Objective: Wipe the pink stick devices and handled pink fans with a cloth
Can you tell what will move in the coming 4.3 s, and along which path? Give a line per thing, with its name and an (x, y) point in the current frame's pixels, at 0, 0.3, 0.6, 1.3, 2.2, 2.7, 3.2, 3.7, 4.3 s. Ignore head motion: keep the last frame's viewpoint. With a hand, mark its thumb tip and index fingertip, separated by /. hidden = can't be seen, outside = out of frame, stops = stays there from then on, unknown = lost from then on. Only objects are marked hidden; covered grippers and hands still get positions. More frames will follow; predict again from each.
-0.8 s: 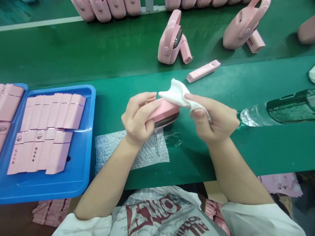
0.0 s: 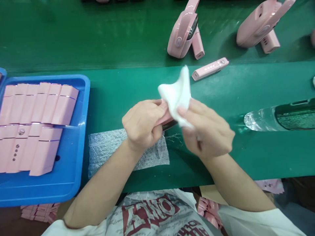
pink handled fan: (166, 118) (169, 115) (166, 120) (176, 114) (190, 106) (199, 125) (182, 121) (163, 101) (163, 101)
white wiping cloth: (177, 96) (181, 97) (177, 99) (182, 93) (194, 69) (197, 74) (202, 80) (211, 92) (218, 83)
left hand: (155, 113)/(169, 114) (157, 115)/(170, 115) (157, 114)/(170, 115) (157, 120)/(170, 118) (190, 136)/(184, 87) (200, 156)/(209, 101) (191, 148)/(181, 83) (182, 129)/(148, 78) (185, 126)/(151, 79)
right hand: (186, 124)/(187, 107) (188, 122)/(182, 104) (188, 122)/(182, 106) (201, 98)/(183, 89) (235, 75)/(198, 80) unknown

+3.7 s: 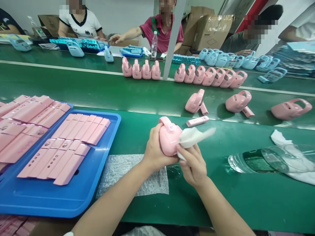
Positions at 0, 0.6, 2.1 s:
white wiping cloth: (192, 137) (195, 134) (182, 134)
left hand: (181, 158)/(163, 125) (183, 155)/(164, 125) (159, 127)/(173, 130)
right hand: (180, 161)/(180, 146) (184, 158)/(186, 141) (177, 160)/(179, 146)

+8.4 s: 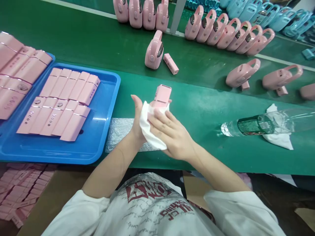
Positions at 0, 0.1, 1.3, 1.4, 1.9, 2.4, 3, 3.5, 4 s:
white wiping cloth: (150, 127) (166, 97) (186, 105) (187, 105) (190, 106) (190, 106) (190, 107) (181, 105) (173, 104)
pink stick device: (160, 116) (159, 121) (175, 120) (175, 120) (176, 120) (176, 120) (175, 120) (170, 117) (166, 127)
right hand: (161, 131)/(149, 113) (165, 127)/(156, 108) (185, 112)/(178, 120) (186, 112)/(178, 119) (186, 112)/(178, 118) (186, 113)/(177, 118) (185, 113)/(176, 115) unknown

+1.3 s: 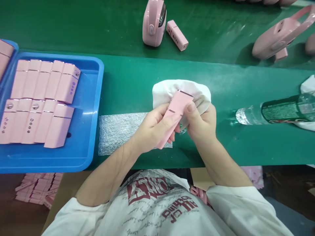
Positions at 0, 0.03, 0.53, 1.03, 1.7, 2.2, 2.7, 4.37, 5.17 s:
white wiping cloth: (190, 93) (190, 93) (194, 94) (195, 95) (194, 96) (181, 95) (169, 94) hidden (157, 105)
pink stick device: (173, 117) (174, 116) (176, 116) (177, 116) (177, 116) (169, 111) (165, 126) (168, 110) (169, 85)
left hand: (181, 112)/(180, 119) (182, 114)/(180, 120) (181, 117)/(178, 121) (181, 115)/(179, 121) (181, 116)/(177, 121) (165, 102)/(174, 103) (166, 109)/(168, 97) (162, 90)/(175, 109) (162, 97)/(170, 105)
right hand: (188, 105)/(179, 115) (188, 104)/(179, 114) (189, 105)/(178, 113) (189, 106)/(177, 112) (187, 107)/(176, 108) unknown

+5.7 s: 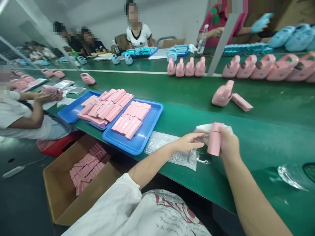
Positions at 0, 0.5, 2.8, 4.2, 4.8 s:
white wiping cloth: (207, 130) hidden (203, 122) (195, 131) (241, 130)
pink stick device: (215, 139) hidden (230, 126) stops
pink stick device: (134, 128) (133, 130) (188, 140) hidden (216, 123)
left hand: (204, 143)/(207, 136) (137, 133)/(134, 128) (193, 124)/(201, 133) unknown

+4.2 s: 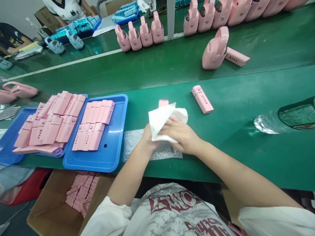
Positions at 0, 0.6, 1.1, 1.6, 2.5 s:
white wiping cloth: (165, 121) (213, 98) (205, 102) (197, 105) (178, 103)
pink stick device: hidden (188, 98) (186, 106) hidden hidden
pink stick device: (108, 111) (108, 111) (109, 109) (129, 100) (174, 118)
right hand: (168, 135)/(159, 133) (228, 84)/(224, 87) unknown

